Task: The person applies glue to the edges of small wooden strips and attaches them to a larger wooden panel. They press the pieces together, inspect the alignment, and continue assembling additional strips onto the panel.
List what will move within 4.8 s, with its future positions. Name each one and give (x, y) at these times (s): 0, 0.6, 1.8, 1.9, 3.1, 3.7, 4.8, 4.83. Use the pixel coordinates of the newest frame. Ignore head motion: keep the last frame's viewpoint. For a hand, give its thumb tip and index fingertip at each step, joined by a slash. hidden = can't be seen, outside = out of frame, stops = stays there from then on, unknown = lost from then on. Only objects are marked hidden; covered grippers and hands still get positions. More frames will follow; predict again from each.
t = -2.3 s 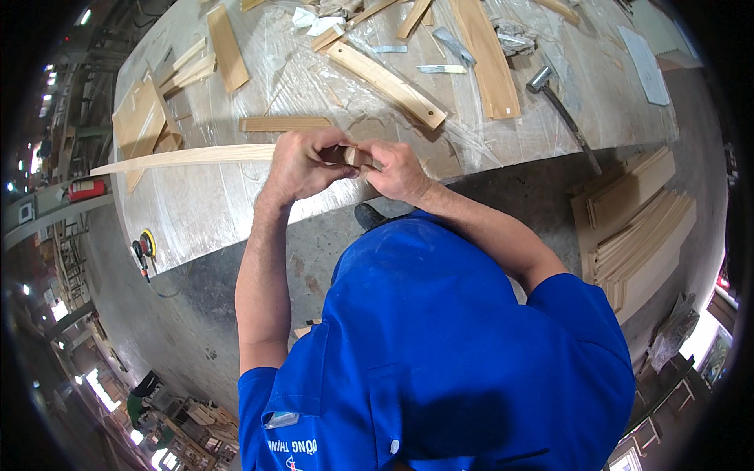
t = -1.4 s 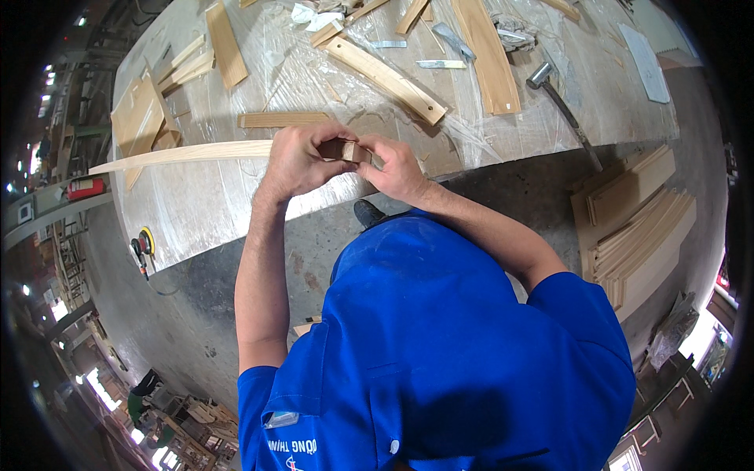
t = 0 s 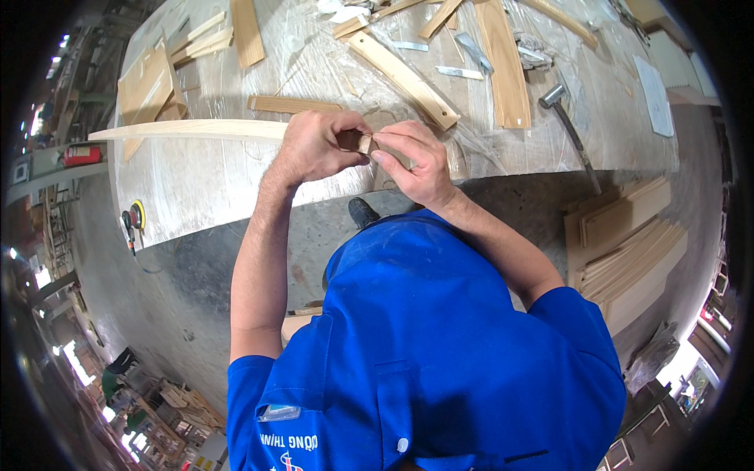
long curved wooden panel: (224, 128) (200, 130) (237, 119) (237, 120) (230, 129) stops
white glue bottle: hidden hidden (428, 160) (429, 163) (418, 171) (417, 170) (387, 128) (386, 128)
right hand: (376, 155)/(378, 140) (333, 66)/(336, 55) (432, 171)/(438, 170) (432, 174)/(439, 176) (419, 179)/(435, 183) (419, 179)/(435, 184) (382, 141)/(384, 137) (381, 141)/(384, 137)

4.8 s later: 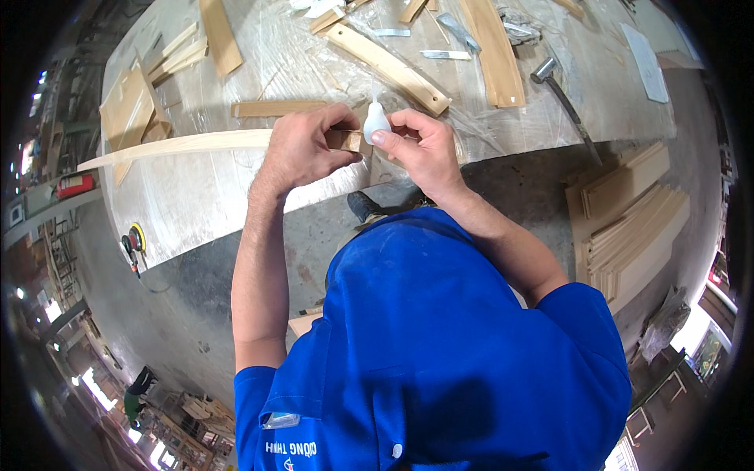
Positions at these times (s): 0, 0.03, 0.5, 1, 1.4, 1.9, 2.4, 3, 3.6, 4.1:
long curved wooden panel: (218, 140) (218, 141) (216, 142) (215, 143) (222, 142) (226, 131) (254, 118) (255, 118) (251, 123) (251, 124)
white glue bottle: (377, 122) (377, 123) (376, 123) (382, 122) (425, 59) (418, 44) (422, 38) stops
left hand: (350, 160)/(350, 128) (350, 160)/(350, 128) (353, 161)/(354, 129) (351, 161)/(353, 135) (349, 165)/(360, 137) (345, 167)/(351, 140) (341, 176)/(341, 146) stops
right hand: (374, 136)/(375, 131) (373, 136)/(375, 131) (373, 136)/(375, 131) (379, 135)/(381, 129) (423, 67)/(428, 61) (419, 46)/(425, 39) (434, 43)/(434, 35) (373, 161)/(369, 144) (370, 163)/(364, 145) (368, 166)/(361, 146)

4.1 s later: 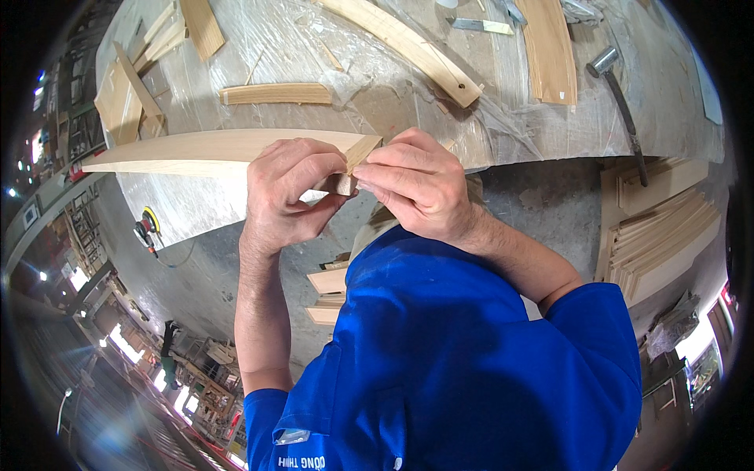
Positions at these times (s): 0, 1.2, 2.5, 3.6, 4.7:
long curved wooden panel: (222, 151) (220, 150) (230, 157) (222, 169) (205, 176)
small wooden veneer strip: (359, 154) (360, 154) (357, 162) (354, 166) (352, 173)
left hand: (346, 194)/(341, 168) (343, 191)/(347, 169) (343, 210)/(339, 193) (343, 213)/(342, 199) (347, 201)/(347, 189)
right hand: (369, 188)/(358, 171) (367, 186)/(359, 173) (362, 195)/(361, 187) (360, 202)/(362, 196) (363, 192)/(366, 187)

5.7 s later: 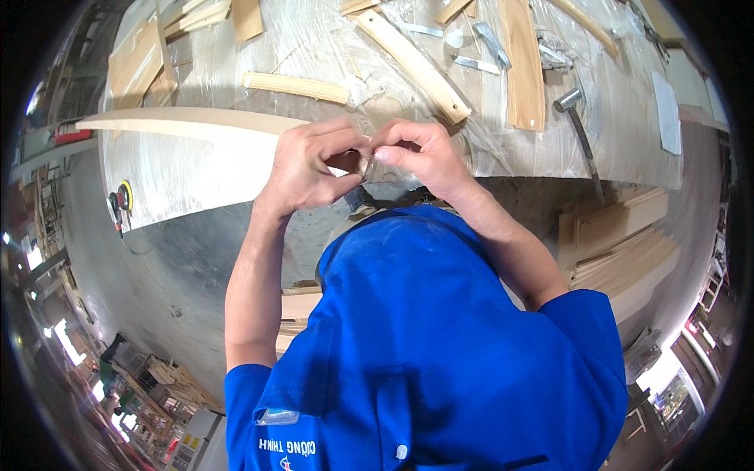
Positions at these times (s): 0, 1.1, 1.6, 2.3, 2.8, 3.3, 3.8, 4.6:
long curved wooden panel: (218, 122) (251, 133) (249, 134) (248, 134) (245, 132) (243, 131) stops
left hand: (354, 171)/(359, 154) (348, 200)/(348, 184) (347, 204)/(347, 189) (348, 201)/(349, 186) (350, 194)/(352, 180) stops
right hand: (379, 158)/(373, 155) (369, 194)/(369, 184) (365, 198)/(372, 189) (367, 193)/(373, 182) (369, 188)/(372, 173) stops

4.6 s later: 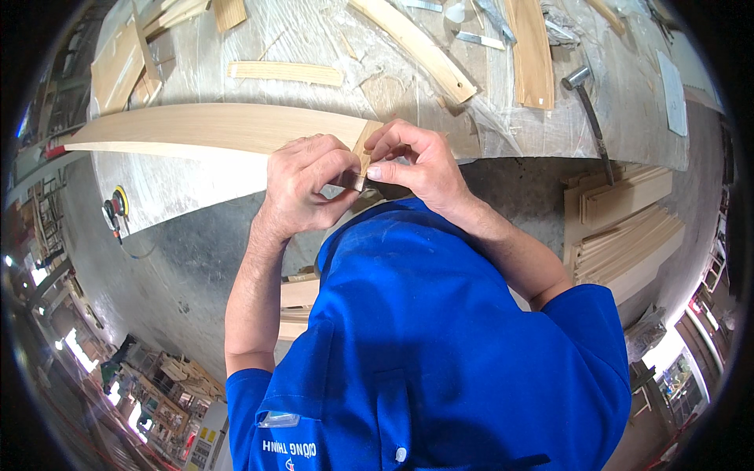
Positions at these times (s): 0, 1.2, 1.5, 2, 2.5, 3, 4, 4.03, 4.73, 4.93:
long curved wooden panel: (224, 131) (223, 132) (222, 132) (225, 128) (226, 127) (223, 131) (219, 132) (219, 132) (215, 122) (213, 116)
small wooden veneer strip: (365, 146) (366, 146) (366, 147) (368, 146) (369, 148) (366, 153) (365, 156) (365, 156) (375, 153) (379, 134)
left hand: (351, 181)/(352, 171) (350, 180)/(355, 168) (350, 180)/(356, 168) (348, 179)/(355, 164) (349, 180)/(356, 158) (347, 185)/(359, 166) (348, 193)/(353, 173) (349, 192)/(353, 173) (356, 159)/(355, 144) (365, 142)/(358, 121)
right hand: (371, 173)/(372, 158) (369, 174)/(374, 161) (374, 167)/(375, 160) (387, 166)/(383, 155) (389, 177)/(383, 148) (396, 176)/(365, 139) (395, 162)/(371, 124) (395, 163)/(371, 125) (384, 166)/(370, 134) (392, 144)/(388, 121)

